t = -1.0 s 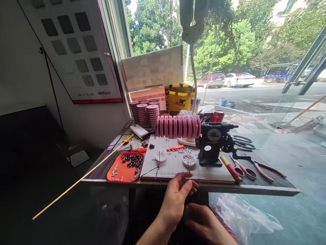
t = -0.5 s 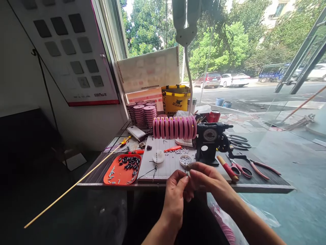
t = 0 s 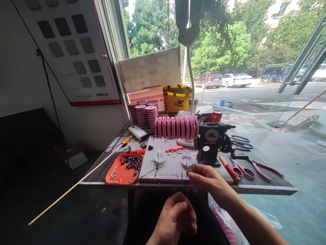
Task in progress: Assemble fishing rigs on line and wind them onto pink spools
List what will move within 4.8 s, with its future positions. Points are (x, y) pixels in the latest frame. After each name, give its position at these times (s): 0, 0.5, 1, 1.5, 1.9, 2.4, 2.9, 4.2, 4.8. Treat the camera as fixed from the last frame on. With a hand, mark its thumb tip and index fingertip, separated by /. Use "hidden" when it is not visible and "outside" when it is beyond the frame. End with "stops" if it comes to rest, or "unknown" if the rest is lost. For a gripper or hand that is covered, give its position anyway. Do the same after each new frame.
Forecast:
thin fishing line rig with black beads: (188, 185) (188, 203) (186, 209) (189, 195) (199, 186) (194, 194) (193, 194) (199, 181) (200, 184)
left hand: (188, 200)/(187, 208) (187, 212)/(191, 221) (185, 210)/(188, 218) (193, 206)/(191, 196) (201, 190)/(208, 193) (196, 201)/(201, 216) (196, 202)/(199, 218) (198, 181)/(201, 177) (202, 172)/(204, 176)
right hand: (187, 172)/(194, 180) (186, 199)/(190, 208) (186, 204)/(186, 210) (196, 159)/(196, 164) (201, 181)/(203, 190) (195, 184)/(197, 193) (193, 183)/(195, 189) (196, 189)/(188, 183) (196, 201)/(195, 207)

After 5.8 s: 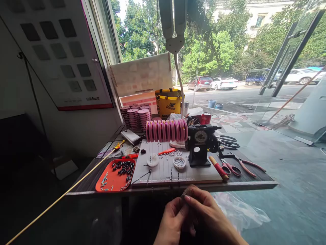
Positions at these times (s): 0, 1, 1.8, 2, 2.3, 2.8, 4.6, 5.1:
thin fishing line rig with black beads: (185, 201) (185, 202) (189, 200) (185, 196) (187, 197) (186, 190) hidden hidden
left hand: (188, 202)/(193, 208) (192, 232)/(193, 219) unknown
right hand: (186, 197)/(186, 204) (185, 190)/(190, 201) (189, 192)/(191, 199) (189, 195)/(192, 204) (190, 196)/(191, 205) (186, 189)/(191, 198) unknown

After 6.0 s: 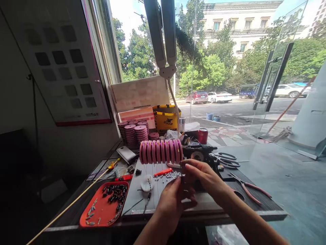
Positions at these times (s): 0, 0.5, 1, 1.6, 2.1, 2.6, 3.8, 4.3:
thin fishing line rig with black beads: (183, 176) (183, 189) (183, 202) (184, 205) (184, 208) (184, 206) (182, 184) (182, 196)
left hand: (182, 176)/(189, 180) (185, 200)/(189, 216) (187, 223)/(195, 242) (189, 233)/outside outside/(199, 244) outside (189, 192)/(193, 206) (186, 212)/(190, 225)

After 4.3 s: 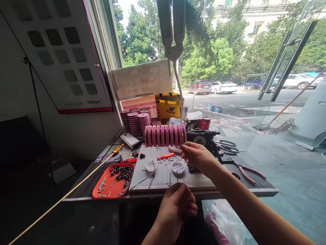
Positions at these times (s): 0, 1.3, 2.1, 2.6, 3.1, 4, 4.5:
thin fishing line rig with black beads: (183, 171) (184, 173) (184, 175) (183, 175) (185, 175) (188, 160) (186, 179)
left hand: (186, 184)/(189, 194) (186, 196)/(188, 201) (185, 200)/(189, 206) (183, 199)/(185, 204) (191, 209)/(188, 185) (190, 164)/(191, 165) (188, 183)/(187, 184)
right hand: (182, 145)/(180, 148) (182, 145)/(180, 148) (182, 145)/(180, 148) (182, 145)/(181, 148) (181, 145)/(180, 148) (185, 145)/(187, 151) (182, 168)/(186, 175)

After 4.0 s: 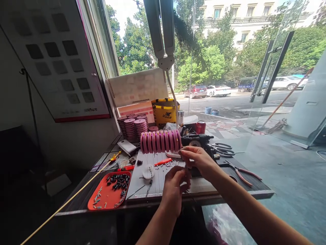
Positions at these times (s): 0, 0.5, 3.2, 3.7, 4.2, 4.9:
thin fishing line rig with black beads: (183, 167) (182, 186) hidden hidden hidden hidden
left hand: (186, 170)/(186, 171) (185, 190)/(184, 191) (163, 134)/(161, 130) (164, 140)/(166, 137) (163, 136)/(164, 134) (165, 140)/(166, 139)
right hand: (180, 151)/(182, 157) (178, 175)/(182, 181) (159, 131)/(159, 130) (159, 125)/(161, 128) (161, 133)/(162, 135) (165, 129)/(163, 133)

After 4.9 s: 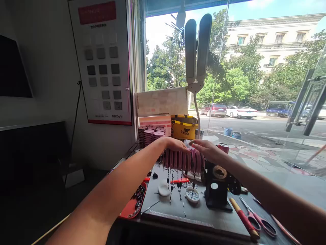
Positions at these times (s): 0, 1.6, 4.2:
left hand: (191, 156)/(190, 155) (193, 152)/(189, 155) (184, 147)/(185, 155)
right hand: (192, 145)/(188, 148) (194, 199)/(189, 197) (189, 193)/(190, 201)

